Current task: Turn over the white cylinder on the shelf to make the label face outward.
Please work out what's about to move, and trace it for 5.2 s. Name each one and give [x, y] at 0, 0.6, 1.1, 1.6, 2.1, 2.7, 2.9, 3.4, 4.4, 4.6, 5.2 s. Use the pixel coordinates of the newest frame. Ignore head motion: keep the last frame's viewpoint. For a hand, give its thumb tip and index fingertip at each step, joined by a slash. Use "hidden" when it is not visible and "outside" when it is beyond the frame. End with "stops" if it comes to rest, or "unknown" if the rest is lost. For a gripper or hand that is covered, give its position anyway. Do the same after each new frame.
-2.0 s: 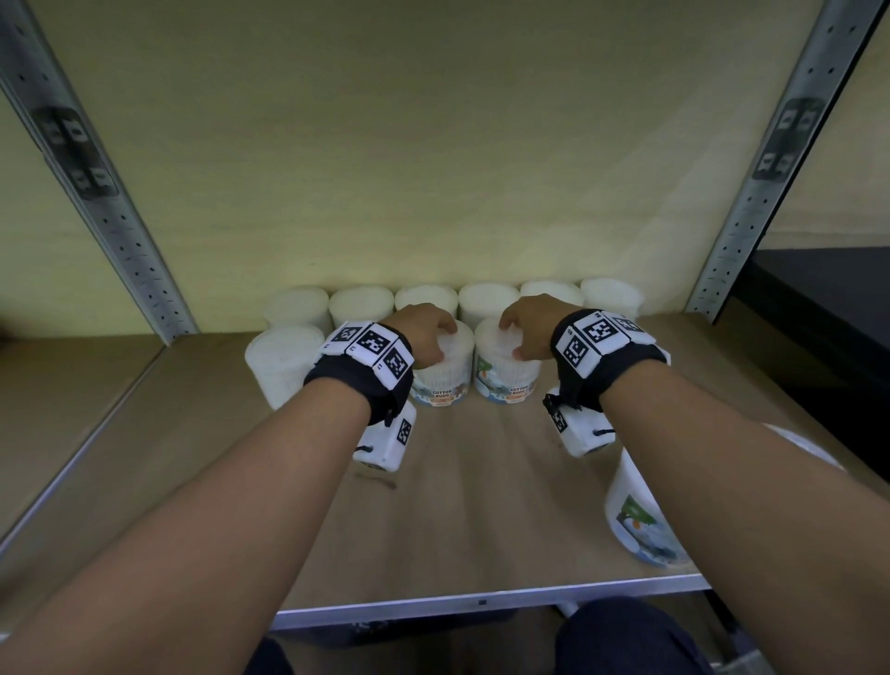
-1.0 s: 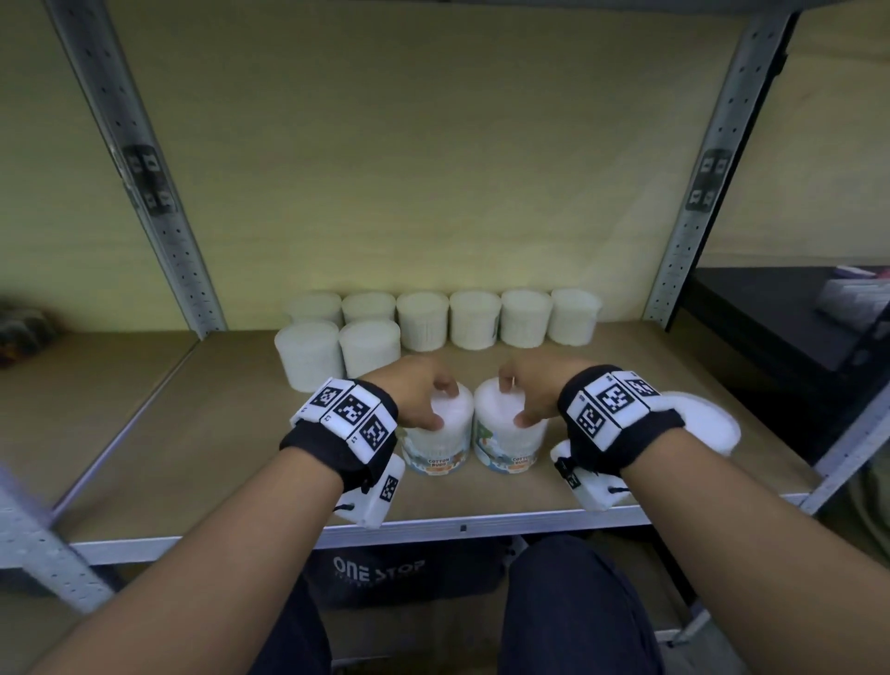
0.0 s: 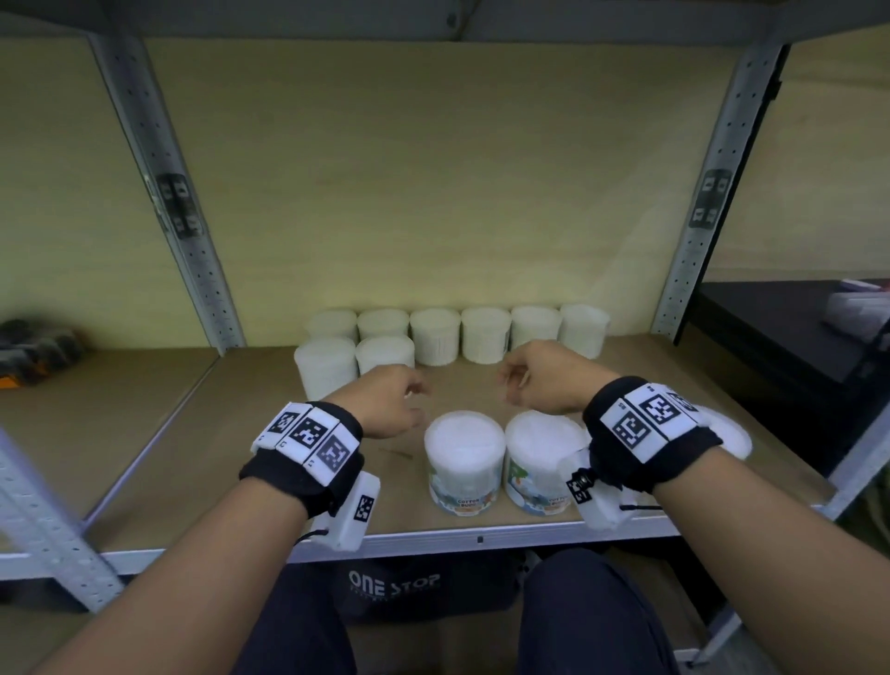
white cylindrical tub with label: [385, 353] [385, 353] [385, 368] [384, 369] [384, 369] [384, 370] [384, 369] [385, 369] stops
left hand: [427, 411]/[431, 381] [328, 363]/[325, 344] [335, 347]/[327, 334] [335, 349]/[328, 336] [335, 352]/[329, 337] [335, 350]/[329, 337] [336, 351]/[330, 337] [336, 351]/[330, 337] [313, 353]/[347, 343] [339, 346]/[326, 336] [326, 357]/[341, 340]
right hand: [504, 394]/[499, 386] [386, 349]/[387, 335] [378, 356]/[393, 336] [394, 344]/[375, 339] [379, 357]/[384, 338] [370, 359]/[391, 339] [383, 358]/[379, 336] [368, 358]/[389, 337] [374, 360]/[388, 339] [372, 358]/[388, 336] [376, 368]/[392, 346]

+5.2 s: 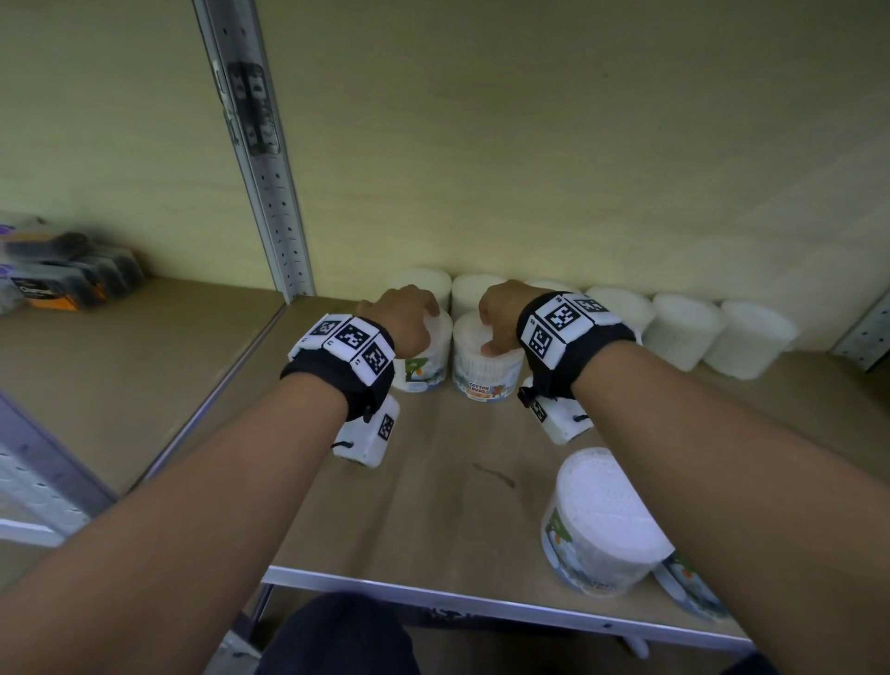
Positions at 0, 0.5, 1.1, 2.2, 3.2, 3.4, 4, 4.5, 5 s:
white cylindrical tub with label: [423, 355] [422, 353] [426, 353] [401, 398] [387, 523] [386, 522] [386, 528] [386, 528] hidden
white cylindrical tub with label: [487, 359] [486, 359] [487, 359] [478, 401] [492, 526] [493, 526] [492, 520] hidden hidden
left hand: [414, 332]/[433, 311] [428, 330]/[422, 309] [439, 328]/[414, 309] [407, 381]/[424, 350] [393, 509]/[414, 464] [395, 511]/[416, 464] [510, 400]/[519, 369] [698, 309]/[683, 287] [720, 314]/[687, 306]
right hand: [473, 353]/[492, 325] [466, 351]/[487, 313] [478, 343]/[492, 315] [463, 397]/[480, 360] [490, 526]/[492, 460] [492, 529]/[491, 458] [588, 394]/[583, 386] [795, 328]/[794, 325] [765, 309]/[782, 306]

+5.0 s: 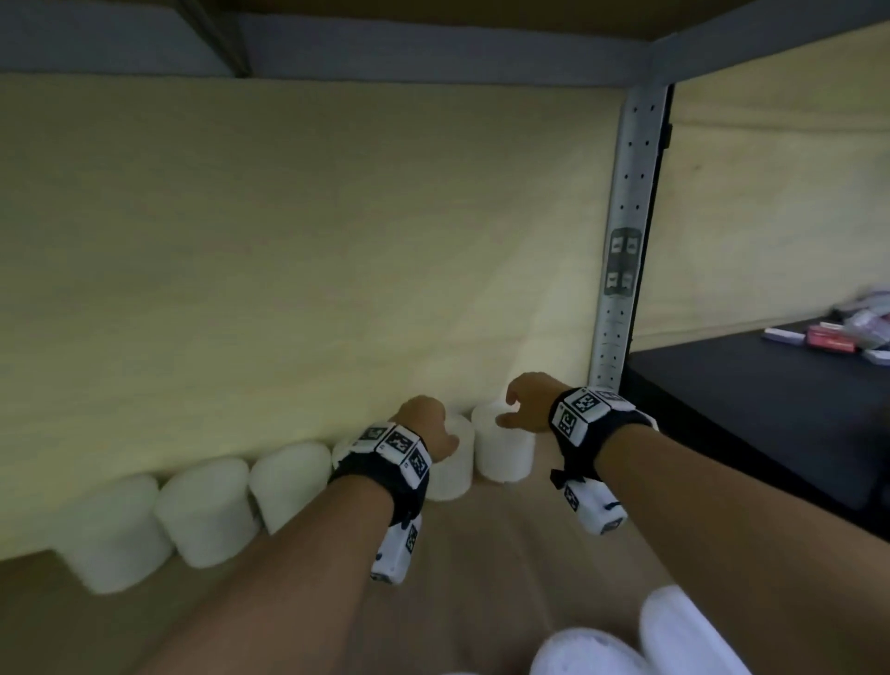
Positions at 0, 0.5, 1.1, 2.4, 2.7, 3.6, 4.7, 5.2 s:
left hand: [459, 433]/[435, 430] [458, 437]/[436, 423] [457, 437]/[437, 415] [458, 438]/[439, 422] [458, 438]/[438, 423] [460, 439]/[441, 424] [433, 436]/[463, 420] [462, 436]/[440, 419]
right hand: [495, 416]/[515, 403] [492, 424]/[513, 410] [489, 415]/[510, 398] [507, 411]/[506, 402] [494, 421]/[510, 406] [499, 432]/[494, 410] stops

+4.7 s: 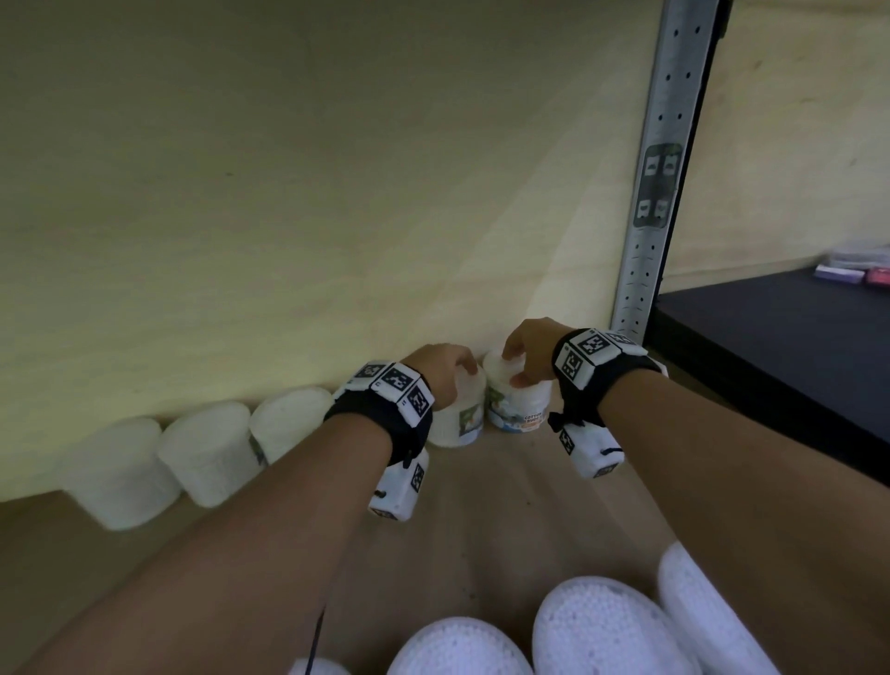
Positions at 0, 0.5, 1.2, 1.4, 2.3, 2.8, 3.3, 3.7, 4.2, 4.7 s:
white cylindrical tub with label: [458, 409] [462, 408] [461, 408] [459, 408] [508, 531] [536, 517] [525, 545] stops
white cylindrical tub with label: [516, 394] [517, 394] [517, 395] [516, 394] [581, 499] [628, 529] [616, 516] hidden hidden hidden
white cylindrical tub with label: [292, 422] [292, 422] [292, 422] [292, 422] [292, 422] [292, 422] [292, 422] [292, 422] [294, 445] [297, 445]
white cylindrical tub with label: [350, 405] [350, 405] [350, 405] [350, 405] [350, 405] [350, 405] [350, 405] [350, 405] [353, 427] [355, 429]
left hand: [440, 381]/[473, 366] [471, 382]/[448, 365] [473, 386]/[454, 362] [466, 387]/[458, 359] [510, 509]/[499, 463] [528, 538]/[509, 491] [427, 468]/[418, 443] [288, 431]/[285, 397] [297, 421]/[292, 393] [298, 420]/[295, 396]
right hand: [511, 379]/[509, 351] [509, 380]/[508, 352] [509, 382]/[508, 354] [509, 381]/[508, 355] [560, 488]/[566, 431] [611, 546]/[611, 480] [551, 416]/[544, 406] [407, 400]/[417, 384] [352, 403]/[379, 368] [363, 408]/[387, 379]

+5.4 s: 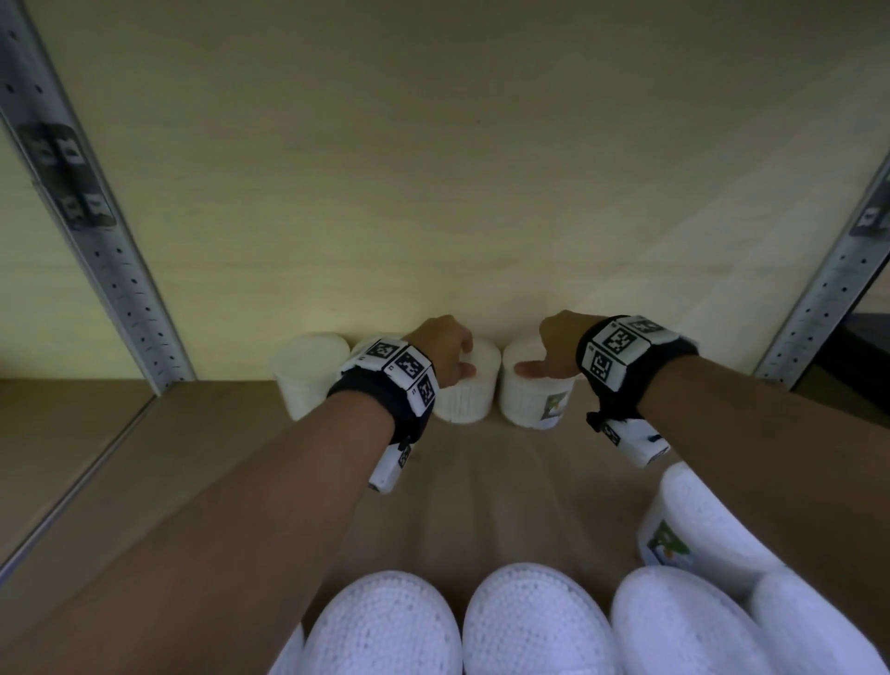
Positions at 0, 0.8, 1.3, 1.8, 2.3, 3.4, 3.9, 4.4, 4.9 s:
left hand: [475, 365]/[465, 343] [474, 368]/[464, 346] [474, 367]/[465, 346] [474, 367]/[465, 347] [473, 366]/[466, 346] [451, 353]/[484, 346] [479, 365]/[474, 339] [490, 360]/[458, 337] [458, 361]/[477, 333]
right hand: [508, 365]/[559, 361] [524, 368]/[530, 341] [552, 367]/[523, 349] [522, 372]/[531, 344] [543, 378]/[520, 350] [533, 376]/[523, 346] [532, 374]/[531, 336] stops

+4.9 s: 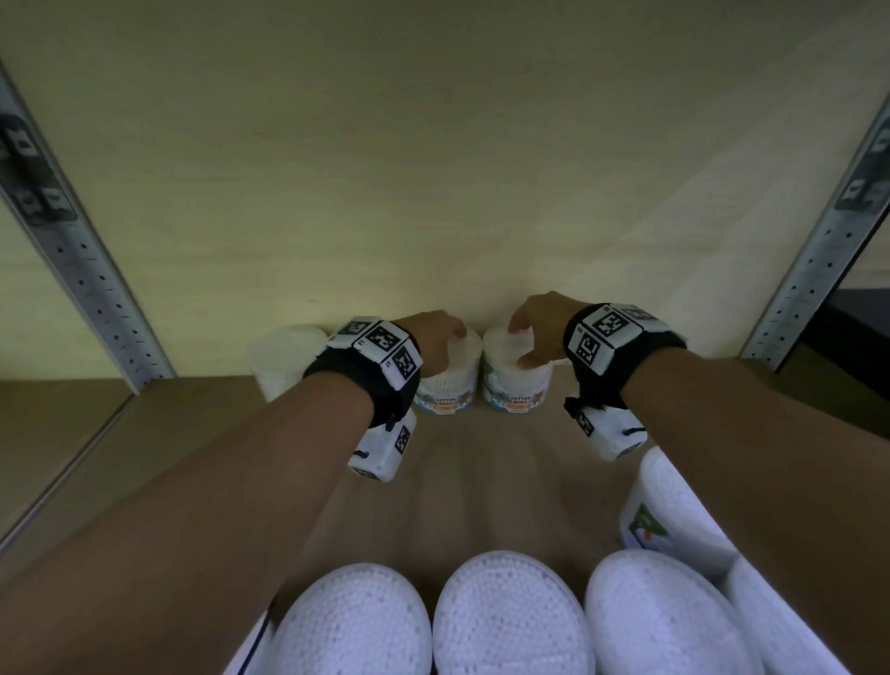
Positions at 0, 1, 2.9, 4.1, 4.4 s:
white cylindrical tub with label: [448, 374] [449, 381] [489, 490] [491, 505] [491, 505]
white cylindrical tub with label: [515, 372] [518, 377] [573, 500] [575, 510] [575, 510]
left hand: [438, 349]/[458, 321] [470, 360]/[448, 343] [511, 515]/[484, 496] [295, 351]/[297, 323] [296, 361]/[299, 338]
right hand: [516, 361]/[515, 323] [519, 368]/[522, 331] [611, 527]/[576, 460] [346, 347]/[366, 322] [349, 361]/[367, 327]

